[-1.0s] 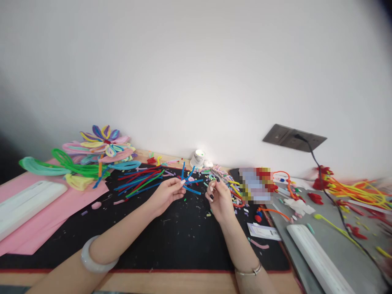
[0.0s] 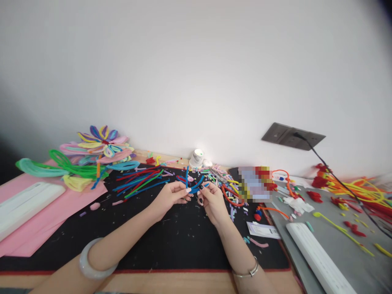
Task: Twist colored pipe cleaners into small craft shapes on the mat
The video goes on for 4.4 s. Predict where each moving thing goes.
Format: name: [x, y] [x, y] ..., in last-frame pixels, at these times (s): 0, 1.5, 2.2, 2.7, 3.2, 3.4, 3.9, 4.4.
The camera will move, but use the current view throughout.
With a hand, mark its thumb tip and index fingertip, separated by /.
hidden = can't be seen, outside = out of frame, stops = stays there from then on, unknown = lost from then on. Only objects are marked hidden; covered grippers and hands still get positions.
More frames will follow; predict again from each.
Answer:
twisted blue pipe cleaner piece: [194, 187] [191, 190] [194, 192] [196, 196] [197, 199] [197, 201] [193, 186] [193, 190]
left hand: [191, 190]/[188, 193] [194, 198]/[193, 204] [196, 202]/[187, 215] [197, 203]/[187, 214] [198, 205]/[186, 216] [198, 205]/[187, 216] [193, 192]/[186, 203] [194, 197]/[189, 210]
right hand: [202, 186]/[202, 186] [198, 188]/[197, 200] [194, 193]/[195, 196] [195, 193]/[198, 194] [197, 192]/[200, 197] [200, 190]/[203, 195] [208, 182]/[205, 185] [198, 190]/[199, 195]

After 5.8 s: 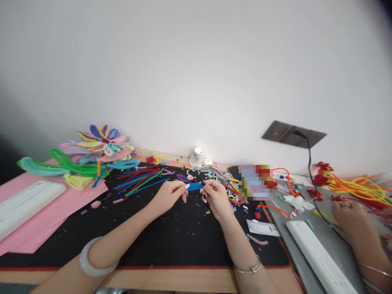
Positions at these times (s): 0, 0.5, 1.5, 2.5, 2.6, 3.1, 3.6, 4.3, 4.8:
twisted blue pipe cleaner piece: [195, 187] [191, 184] [192, 194] [192, 194] [192, 193] [192, 196] [192, 197] [192, 193] [193, 197]
left hand: [189, 185]/[187, 197] [188, 186]/[191, 177] [189, 194]/[185, 204] [190, 193]/[189, 205] [189, 194]/[187, 205] [188, 196]/[188, 202] [190, 197]/[188, 207] [188, 195]/[188, 201] [189, 198]/[188, 202]
right hand: [203, 184]/[203, 185] [201, 186]/[203, 188] [197, 187]/[196, 191] [194, 190]/[196, 199] [194, 190]/[196, 200] [193, 194]/[197, 201] [194, 194]/[198, 201] [194, 192]/[197, 201] [194, 196]/[198, 202]

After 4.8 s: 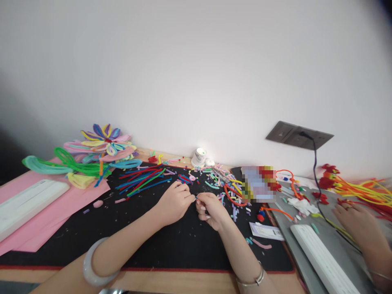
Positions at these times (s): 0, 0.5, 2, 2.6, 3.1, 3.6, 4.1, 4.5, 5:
twisted blue pipe cleaner piece: [195, 198] [188, 205] [195, 198] [179, 207] [196, 187] [198, 178] [190, 187] [190, 190] [192, 193]
left hand: [191, 199]/[190, 203] [195, 198]/[193, 211] [191, 199]/[190, 205] [194, 200]/[193, 209] [192, 186]/[194, 189] [184, 176]/[185, 174] [186, 182]/[185, 190] [192, 190]/[189, 195] [191, 190]/[189, 198]
right hand: [196, 197]/[200, 203] [195, 195]/[201, 202] [196, 196]/[201, 201] [197, 194]/[197, 206] [206, 186]/[207, 197] [207, 185]/[203, 194] [198, 191]/[195, 199] [198, 193]/[194, 195] [196, 193]/[196, 197]

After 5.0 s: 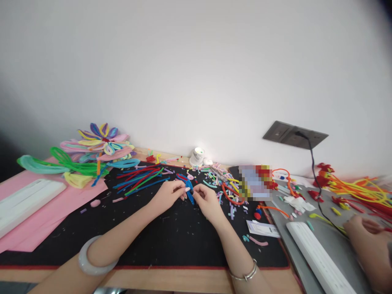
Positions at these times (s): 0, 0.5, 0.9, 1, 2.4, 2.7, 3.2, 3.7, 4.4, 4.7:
twisted blue pipe cleaner piece: [189, 192] [190, 191] [190, 191] [190, 191] [198, 175] [197, 178] stops
green pipe cleaner: [144, 180] [144, 180] [144, 180] [144, 180] [144, 180] [156, 174] [154, 167] [152, 162] [154, 168] [152, 166]
left hand: [189, 188]/[186, 197] [189, 188]/[187, 193] [189, 190]/[185, 195] [189, 189]/[185, 194] [152, 160]/[154, 155] [158, 168]/[154, 167] [152, 170]/[155, 167] [154, 162]/[156, 157] [151, 172]/[154, 169] [152, 168]/[157, 163]
right hand: [194, 192]/[194, 196] [194, 192]/[194, 196] [195, 192]/[195, 195] [195, 192]/[194, 194] [205, 183]/[201, 187] [210, 181]/[205, 181] [209, 182]/[203, 188] stops

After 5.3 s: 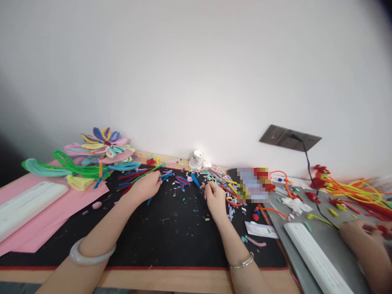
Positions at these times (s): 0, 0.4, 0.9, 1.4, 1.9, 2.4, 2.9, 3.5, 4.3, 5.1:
blue pipe cleaner: [150, 200] [168, 178] [171, 167] [189, 187] [191, 190] [190, 188] [190, 191] [191, 191] [189, 185] [190, 186]
blue pipe cleaner: [166, 175] [166, 174] [169, 171] [189, 192] [189, 194] [189, 193] [191, 197] [191, 198] [190, 192] [190, 191]
left hand: [161, 180]/[159, 182] [162, 183]/[160, 184] [169, 171]/[170, 170] [186, 192]/[183, 198] [185, 195]/[182, 203] [184, 194]/[179, 204] [186, 195]/[181, 204] [186, 194]/[178, 204] [184, 189]/[176, 199] [186, 189]/[178, 198]
right hand: [208, 184]/[202, 190] [208, 184]/[202, 190] [206, 184]/[201, 189] [198, 189]/[196, 189] [195, 193]/[192, 192] [196, 191]/[195, 190] [199, 189]/[196, 190] [202, 187]/[199, 191] [201, 185]/[200, 191] [200, 185]/[201, 193]

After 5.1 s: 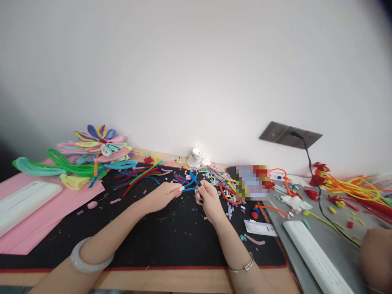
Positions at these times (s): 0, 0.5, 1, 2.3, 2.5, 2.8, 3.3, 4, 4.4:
blue pipe cleaner: [187, 185] [186, 184] [175, 179] [177, 185] [179, 184] [179, 187] [188, 192] stops
blue pipe cleaner: [188, 189] [187, 189] [172, 190] [194, 190] [189, 189] [187, 186] [191, 196] [188, 202] [188, 203]
left hand: [183, 187]/[175, 197] [183, 188]/[176, 198] [180, 177]/[181, 181] [182, 179]/[183, 180] [181, 178]/[182, 180] [184, 182]/[183, 186] [187, 199]/[182, 210] [184, 207]/[177, 218] [182, 209]/[176, 216]
right hand: [199, 183]/[200, 192] [199, 183]/[198, 192] [187, 194]/[185, 198] [197, 188]/[195, 185] [197, 189]/[191, 185] [188, 196]/[184, 191] [192, 192]/[191, 190] stops

